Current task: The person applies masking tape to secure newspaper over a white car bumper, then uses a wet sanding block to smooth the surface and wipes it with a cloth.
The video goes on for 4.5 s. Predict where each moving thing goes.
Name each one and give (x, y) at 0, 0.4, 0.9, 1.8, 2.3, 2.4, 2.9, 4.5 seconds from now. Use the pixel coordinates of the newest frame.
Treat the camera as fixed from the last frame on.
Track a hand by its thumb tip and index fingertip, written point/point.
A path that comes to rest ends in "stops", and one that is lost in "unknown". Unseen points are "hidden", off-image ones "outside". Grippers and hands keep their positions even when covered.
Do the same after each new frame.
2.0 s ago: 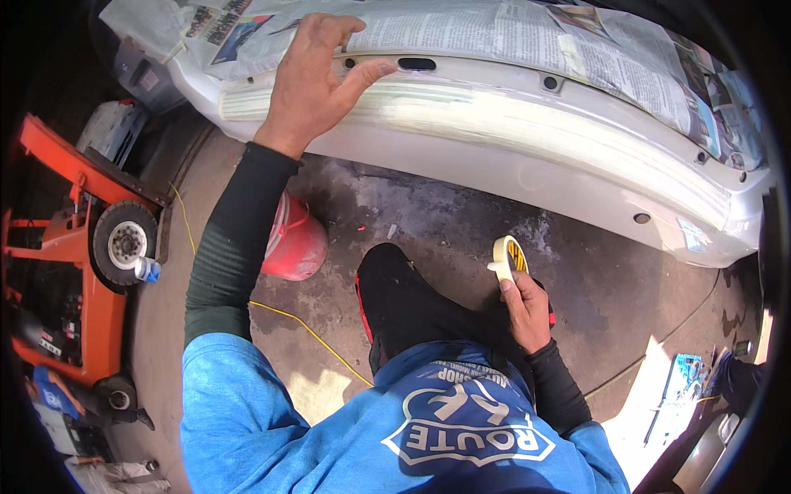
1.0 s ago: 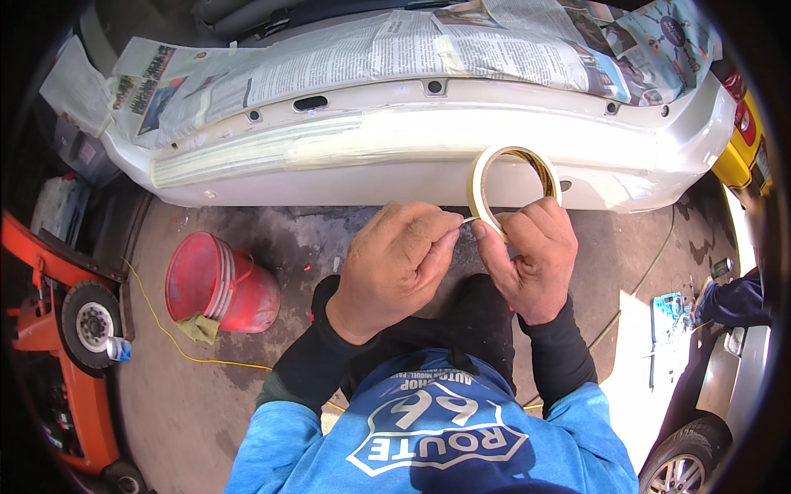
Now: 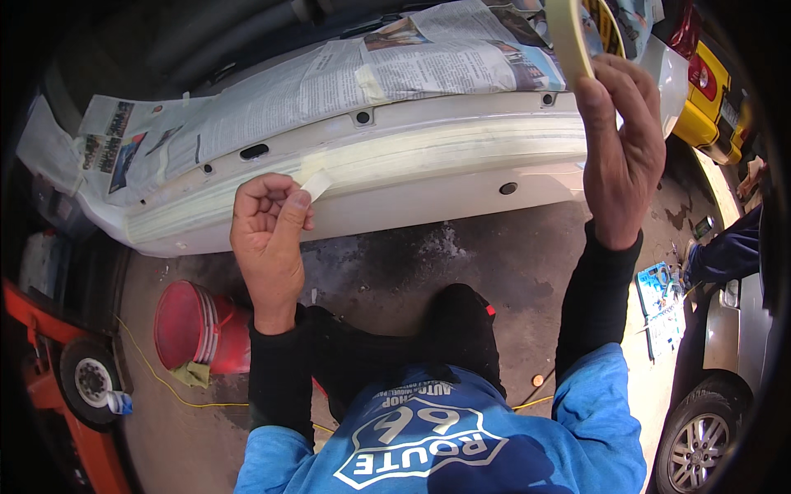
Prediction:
masking tape roll: (583, 37) (467, 39) (453, 41) stops
small piece of masking tape: (315, 186) (341, 131) (360, 123) (364, 118) (366, 118) (365, 117) (365, 118) (360, 123)
left hand: (298, 189)/(285, 178) (328, 136)/(320, 130) (345, 124)/(335, 125) (350, 123)/(339, 127) (352, 123)/(342, 129) (351, 123)/(343, 128) (350, 121)/(341, 129) (350, 122)/(334, 132)
right hand: (582, 85)/(576, 68) (441, 40)/(444, 23) (387, 134)/(383, 123) (395, 127)/(380, 113) (380, 121)/(392, 115) (376, 119)/(390, 115) (376, 118)/(389, 118) (393, 127)/(381, 119)

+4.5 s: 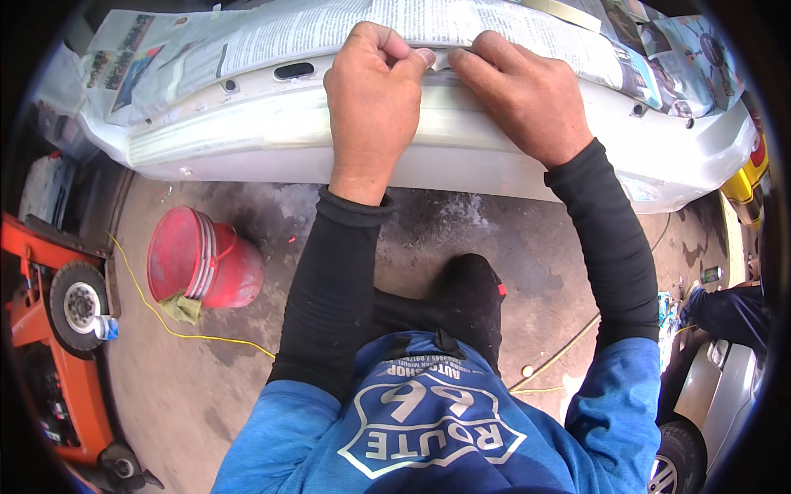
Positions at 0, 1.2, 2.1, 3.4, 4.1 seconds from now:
left hand: (426, 54)/(404, 61) (431, 59)/(428, 55) (428, 66)/(424, 51) (431, 62)/(428, 53) (439, 65)/(430, 57)
right hand: (477, 74)/(469, 62) (466, 60)/(478, 61) (469, 64)/(469, 55) (463, 62)/(457, 48) (472, 68)/(470, 58)

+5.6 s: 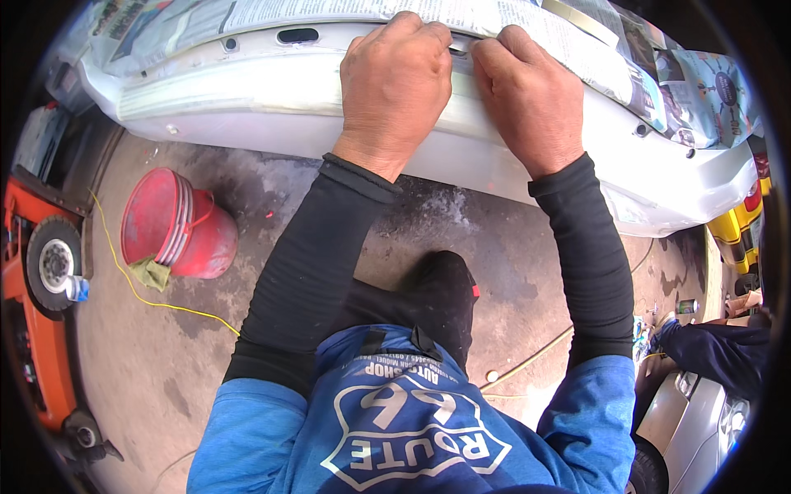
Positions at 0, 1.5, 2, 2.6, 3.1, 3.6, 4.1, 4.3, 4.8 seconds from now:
left hand: (440, 46)/(444, 38) (424, 50)/(437, 35) (428, 49)/(438, 36) (442, 45)/(444, 42) (445, 55)/(443, 43) (446, 52)/(455, 37) (444, 50)/(459, 37) (440, 47)/(442, 33) (457, 66)/(437, 65)
right hand: (480, 59)/(482, 56) (448, 64)/(476, 66) (479, 51)/(487, 53) (484, 67)/(489, 64) (489, 69)/(487, 56) (491, 63)/(491, 55) (470, 61)/(481, 70) (469, 64)/(473, 69) (486, 70)/(475, 56)

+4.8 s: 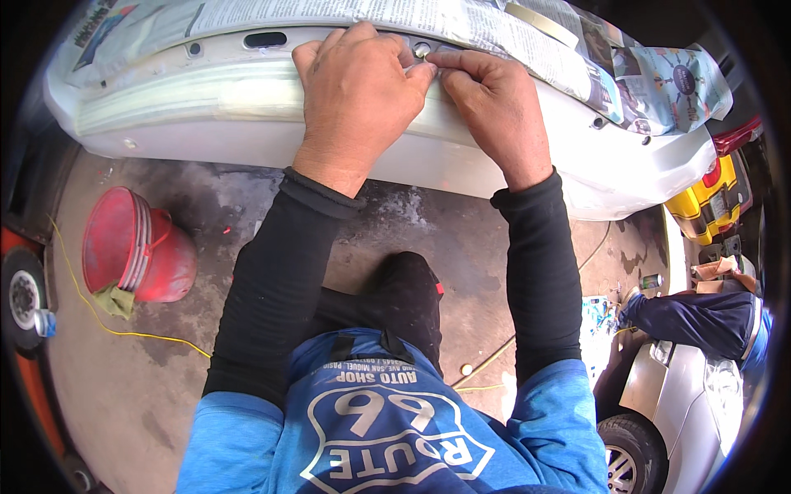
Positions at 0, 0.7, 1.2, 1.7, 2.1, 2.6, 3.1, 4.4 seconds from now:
left hand: (422, 70)/(401, 69) (404, 57)/(396, 49) (407, 60)/(404, 45) (405, 56)/(403, 52) (401, 48)/(414, 37) (346, 40)/(338, 34) (384, 66)/(370, 59) (384, 67)/(370, 60)
right hand: (449, 73)/(438, 60) (449, 79)/(430, 65) (444, 84)/(428, 74) (443, 85)/(425, 72) (442, 87)/(430, 74) (436, 64)/(432, 47) (443, 71)/(438, 62) (434, 60)/(436, 57)

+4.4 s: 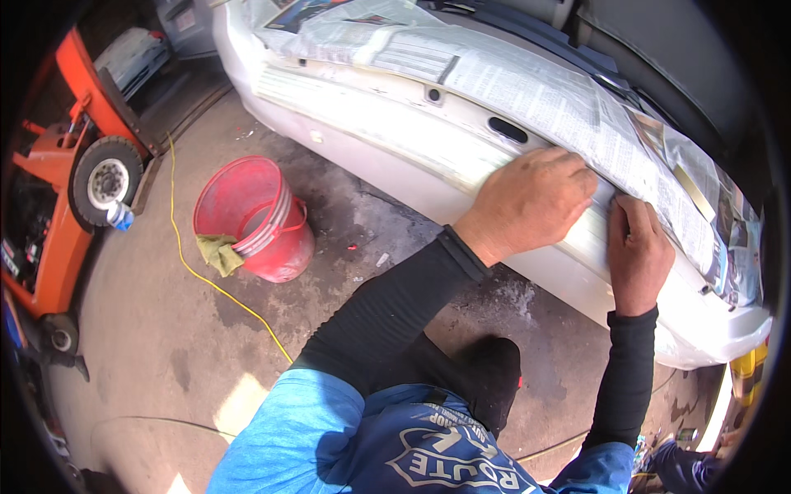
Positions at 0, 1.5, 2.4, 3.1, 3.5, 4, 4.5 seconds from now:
red plastic bucket: (253, 220) (253, 220) (253, 220) (253, 220) (258, 222) (276, 259) (292, 314)
yellow-green cloth: (219, 253) (219, 253) (219, 253) (219, 253) (207, 248) (227, 296) (285, 379)
left hand: (588, 203)/(581, 191) (546, 175)/(544, 174) (551, 178)/(550, 178) (440, 189)/(440, 185) (264, 219)/(244, 217) (288, 273)/(268, 279) (323, 331)/(309, 331)
right hand: (619, 206)/(622, 205) (587, 202)/(598, 203) (592, 206)/(599, 205) (597, 212)/(602, 220) (589, 219)/(598, 224) (588, 211)/(600, 225) (594, 216)/(604, 222)

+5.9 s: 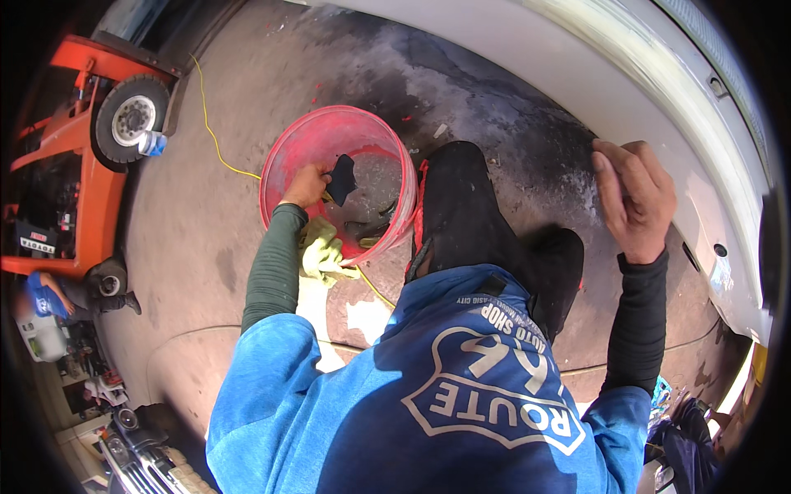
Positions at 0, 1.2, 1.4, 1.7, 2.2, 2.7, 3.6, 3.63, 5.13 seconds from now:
dark sanding block: (341, 179) (547, 218) (603, 322) (612, 334) (751, 209) (761, 218) (707, 132) (690, 117) (666, 63)
left hand: (328, 180)/(330, 173) (479, 239)/(486, 225) (500, 287)/(495, 288) (494, 220)/(498, 207) (444, 169)/(441, 159) (448, 162)/(448, 148) (452, 164)/(453, 147) (453, 162)/(453, 145) (460, 167)/(462, 148)
right hand: (600, 159)/(600, 150) (554, 226)/(544, 213) (605, 334)/(605, 329) (609, 339)/(618, 328) (737, 227)/(761, 207) unknown

